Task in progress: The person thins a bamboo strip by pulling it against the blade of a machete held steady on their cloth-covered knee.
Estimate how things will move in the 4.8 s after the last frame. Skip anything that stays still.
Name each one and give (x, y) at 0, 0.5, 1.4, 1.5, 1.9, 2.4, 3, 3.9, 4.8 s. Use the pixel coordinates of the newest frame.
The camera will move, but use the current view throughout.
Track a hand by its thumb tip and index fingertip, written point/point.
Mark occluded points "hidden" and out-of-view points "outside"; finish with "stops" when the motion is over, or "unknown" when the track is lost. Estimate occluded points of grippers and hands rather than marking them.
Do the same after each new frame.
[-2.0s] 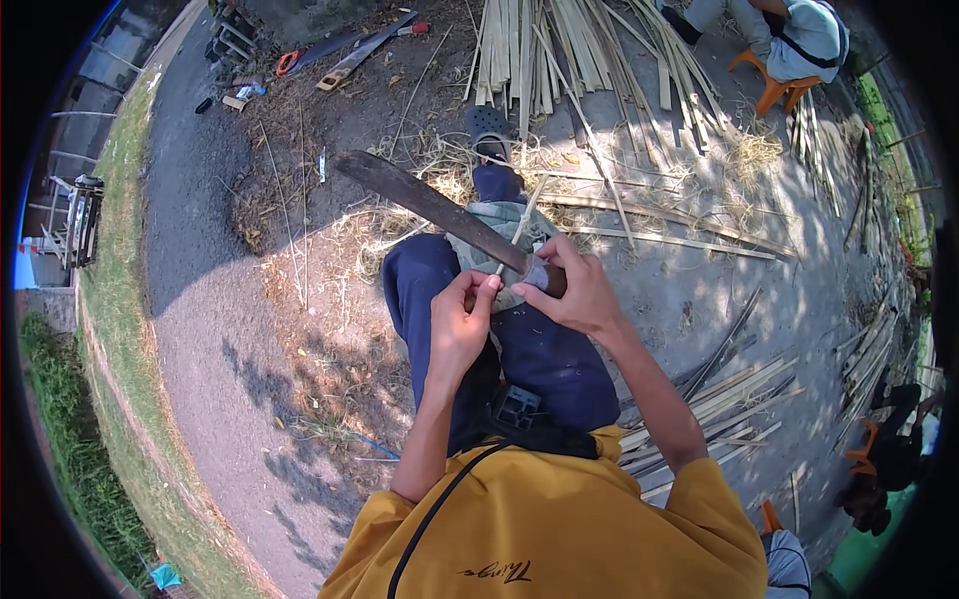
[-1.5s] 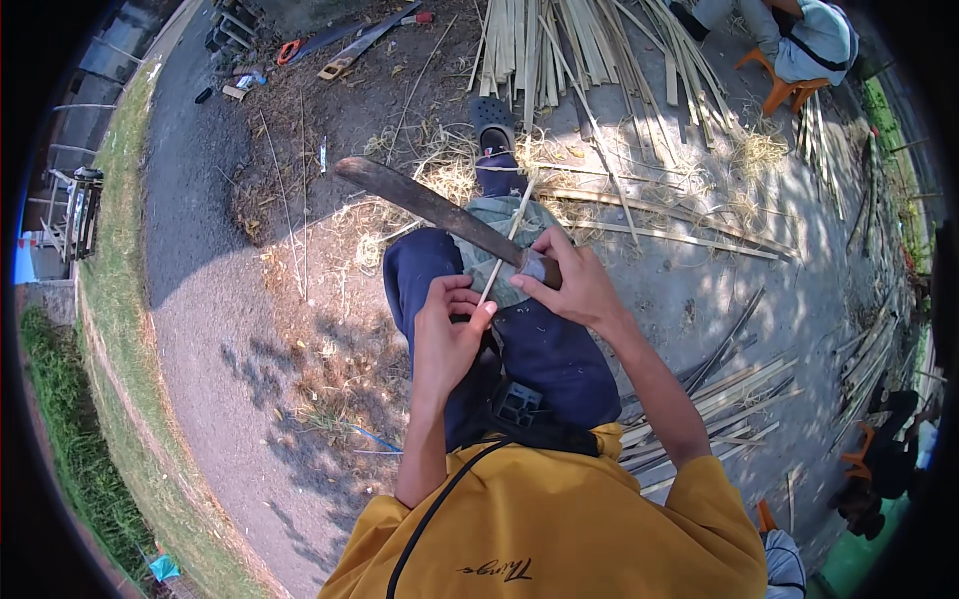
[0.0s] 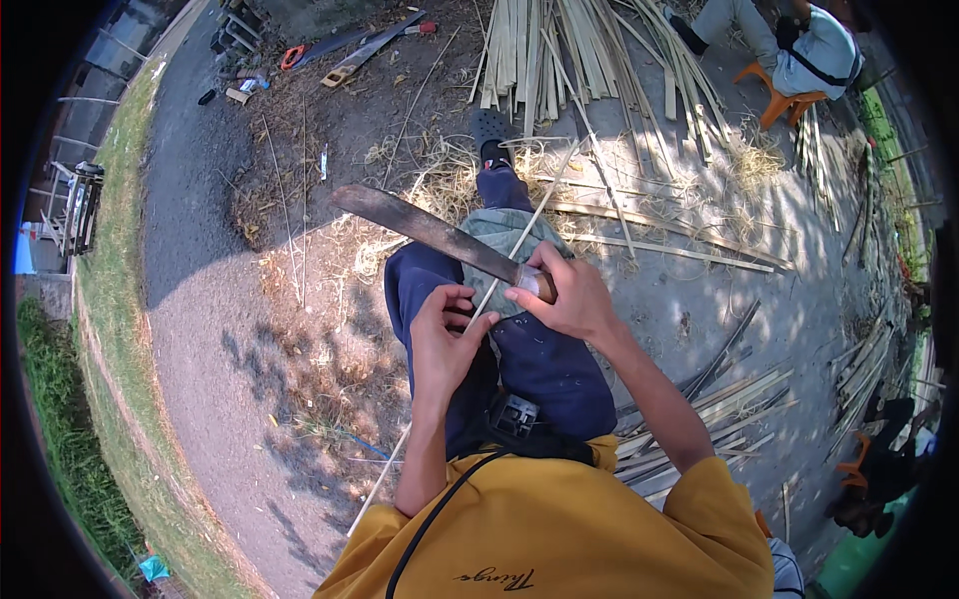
machete with dark blade: (442, 237) (439, 245) (448, 230) (449, 225) (454, 229) (452, 227) (449, 241) (437, 247) (506, 231)
thin bamboo strip: (474, 320) (490, 304) (456, 390) (454, 381) (475, 342) (487, 318) (483, 336) (485, 333) (485, 343)
left hand: (487, 307)/(471, 294) (486, 311)/(487, 311) (443, 408)/(441, 404) (446, 397)/(442, 389) (495, 328)/(490, 328) (490, 306)/(497, 327) (487, 322)/(493, 344) (483, 326)/(485, 343) (502, 313)/(502, 330)
right hand: (510, 291)/(537, 263) (511, 298)/(536, 268) (511, 289)/(544, 267) (511, 287)/(544, 268) (512, 288)/(542, 269) (512, 289)/(542, 267) (509, 298)/(543, 276) (507, 299)/(538, 273) (555, 297)/(583, 277)

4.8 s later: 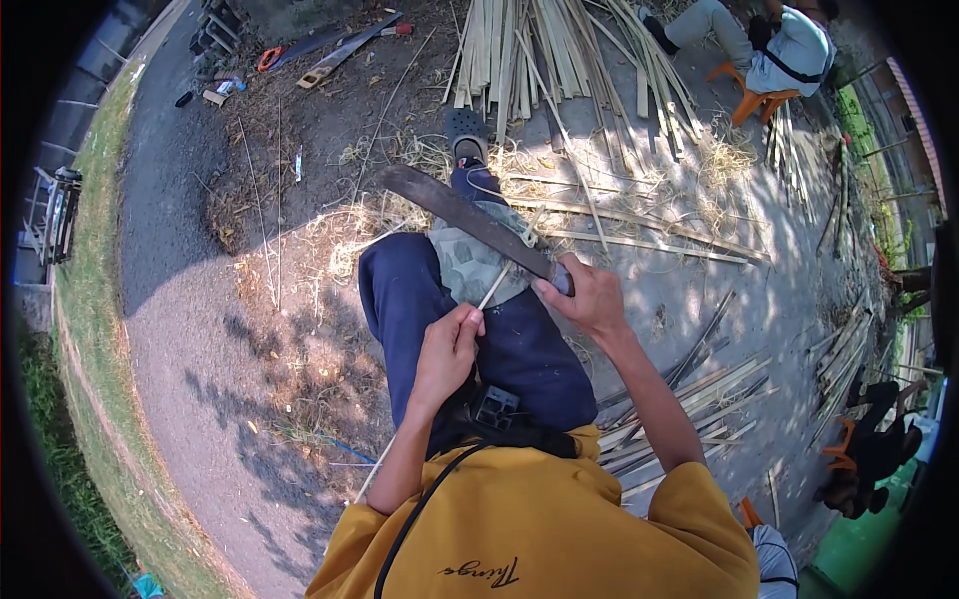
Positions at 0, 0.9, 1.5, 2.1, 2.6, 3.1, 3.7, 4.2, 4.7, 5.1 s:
machete with dark blade: (479, 225) (602, 202) (441, 236) (421, 255) (423, 254) (420, 262) (420, 261) (427, 245) (421, 249) (426, 242)
thin bamboo strip: (462, 335) (431, 327) (470, 314) (468, 313) (474, 309) (472, 309) (469, 310) (463, 329) (465, 311) (445, 343)
left hand: (477, 305)/(477, 322) (450, 295)/(452, 311) (476, 304)/(488, 319) (474, 310)/(485, 317) (475, 305)/(488, 319) (470, 307)/(483, 319) (469, 302)/(488, 319) (468, 324)/(486, 343) (470, 303)/(472, 318) (467, 304)/(461, 315)
right hand: (529, 288)/(557, 268) (601, 273)/(597, 286) (514, 300)/(537, 273) (493, 300)/(517, 273) (496, 299)/(519, 272) (496, 302)/(521, 275) (493, 300)/(515, 271) (494, 289)/(518, 271) stops

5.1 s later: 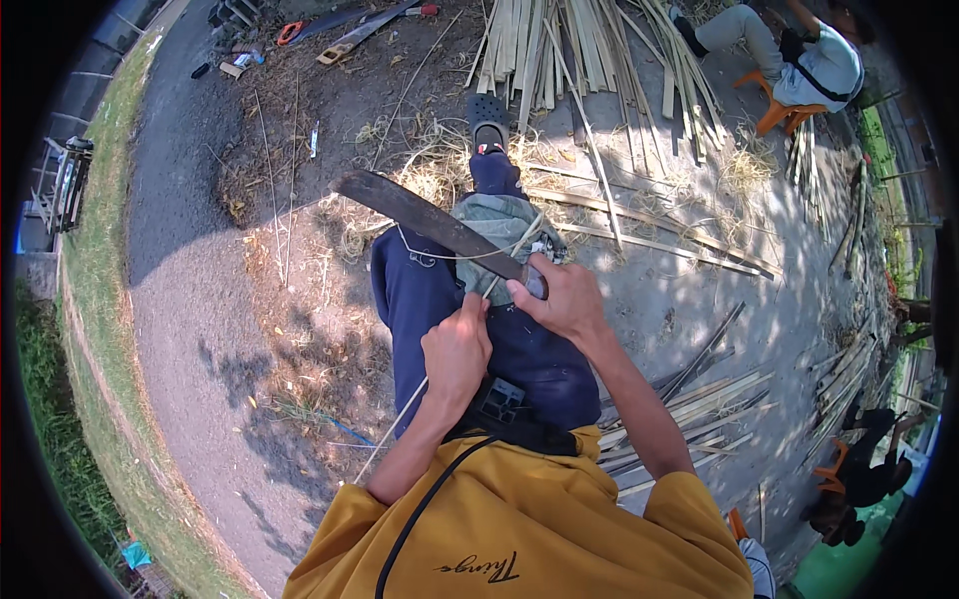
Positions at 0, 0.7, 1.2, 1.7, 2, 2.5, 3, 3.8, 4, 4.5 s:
machete with dark blade: (445, 231) (452, 221) (448, 218) (456, 212) (463, 203) (467, 207) (459, 211) (450, 217) (484, 194) (450, 224)
thin bamboo strip: (457, 335) (444, 353) (448, 348) (426, 369) (419, 373) (384, 383) (417, 391) (423, 374) (400, 382) (379, 377)
left hand: (483, 297)/(476, 308) (477, 309)/(468, 317) (474, 312)/(471, 307) (448, 394)/(433, 379) (446, 385)/(438, 372) (401, 363)/(407, 338) (382, 399)/(419, 401) (362, 366)/(411, 396) (334, 377)/(385, 408) (327, 345)/(380, 389)
right hand: (510, 283)/(533, 269) (506, 281)/(532, 269) (512, 278)/(537, 267) (512, 275)/(538, 271) (516, 270)/(539, 272) (518, 268)/(536, 265) (514, 276)/(534, 268) (508, 275)/(528, 272) (520, 265)/(536, 270) (510, 282)/(530, 280)

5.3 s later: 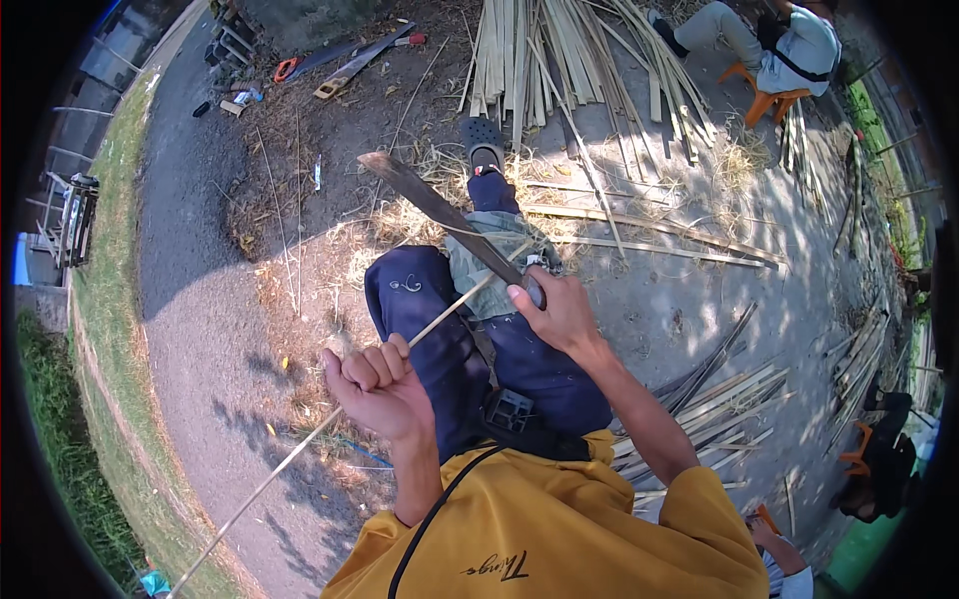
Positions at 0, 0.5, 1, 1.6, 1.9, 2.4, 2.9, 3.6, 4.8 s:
machete with dark blade: (456, 225) (458, 231) (452, 239) (459, 235) (461, 234) (459, 233) (454, 247) (453, 247) (456, 237)
thin bamboo strip: (370, 380) (354, 378) (356, 376) (409, 365) (425, 359) (453, 350) (466, 339) (471, 338) (458, 352)
left hand: (321, 348)/(365, 387) (321, 335)/(352, 376) (316, 341)/(350, 372) (443, 363)/(424, 348) (455, 336)/(440, 322) (470, 335)/(457, 334) (471, 327)/(471, 333) (478, 326)/(474, 339) (467, 339)/(459, 352)

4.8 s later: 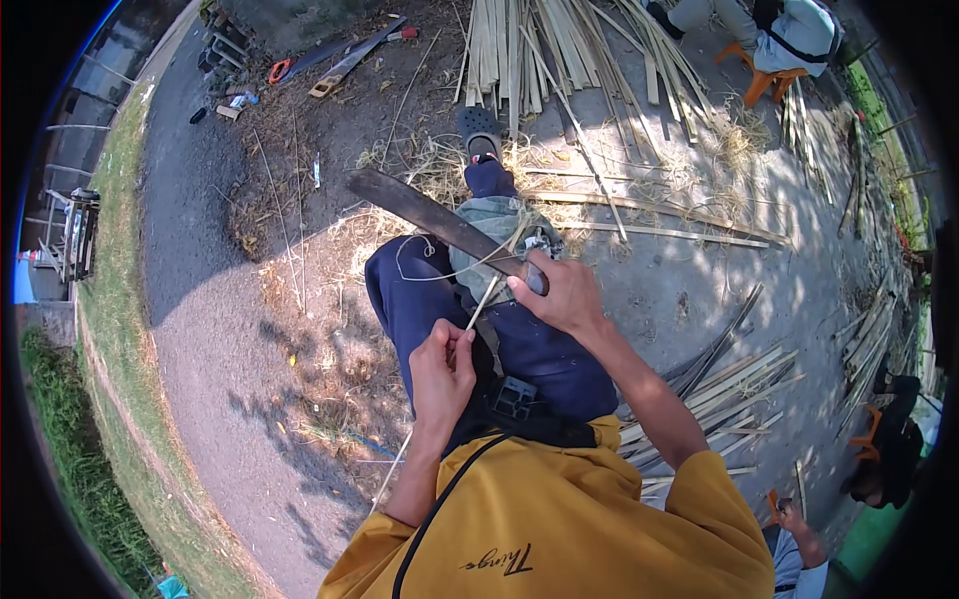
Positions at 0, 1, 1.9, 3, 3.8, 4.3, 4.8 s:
machete with dark blade: (451, 229) (452, 232) (435, 259) (458, 220) (454, 280) (463, 251) (458, 257)
thin bamboo strip: (457, 344) (451, 358) (452, 350) (451, 362) (442, 367) (460, 357) (454, 356)
left hand: (465, 331)/(458, 345) (464, 334)/(457, 348) (461, 328)/(456, 342) (464, 333)/(458, 345) (474, 320)/(480, 327) (489, 309)/(492, 322) (490, 298)/(487, 311)
right hand: (508, 283)/(528, 266) (509, 287)/(527, 264) (505, 292)/(524, 276) (509, 284)/(527, 270) (527, 329)/(549, 298) (525, 301)/(546, 279) (523, 306)/(542, 282)

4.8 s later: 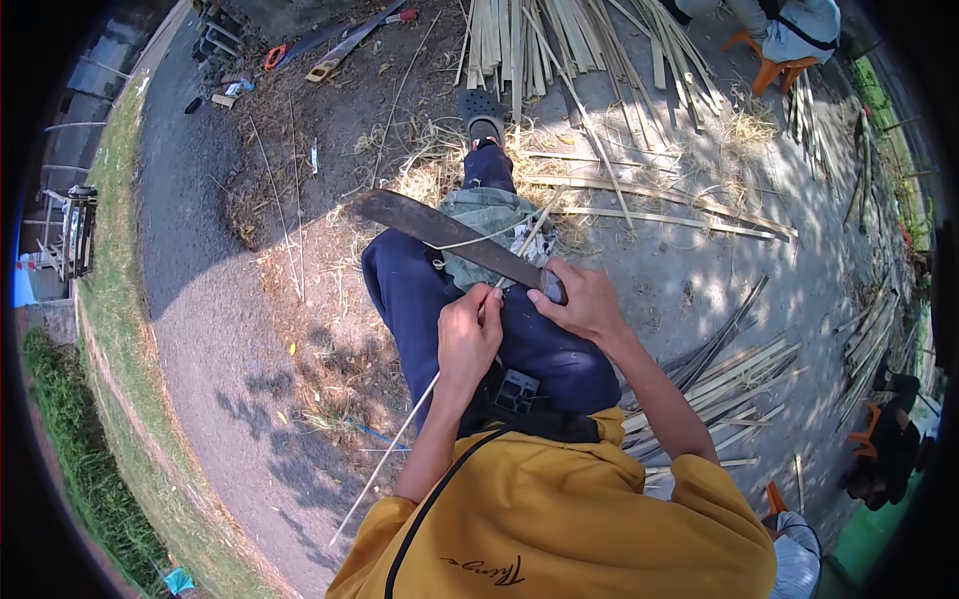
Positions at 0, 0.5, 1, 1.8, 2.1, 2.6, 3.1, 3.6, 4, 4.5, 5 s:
machete with dark blade: (463, 243) (470, 221) (461, 232) (507, 196) (509, 194) (495, 211) (485, 227) (487, 229) (506, 199) (543, 178) (483, 269)
thin bamboo strip: (458, 344) (456, 318) (460, 319) (464, 329) (451, 349) (459, 329) (451, 343) (455, 339) (458, 336) (460, 333) (475, 317)
left hand: (496, 285)/(492, 298) (491, 266)/(485, 284) stops
right hand: (529, 293)/(549, 269) (532, 287)/(553, 263) (538, 268)/(559, 243) (564, 254)/(585, 242) (563, 251)/(583, 240) (559, 265)/(581, 255) (556, 268)/(577, 257) (559, 265)/(577, 250) (572, 247)/(591, 243) (594, 233)/(612, 231) (562, 305)/(581, 283)

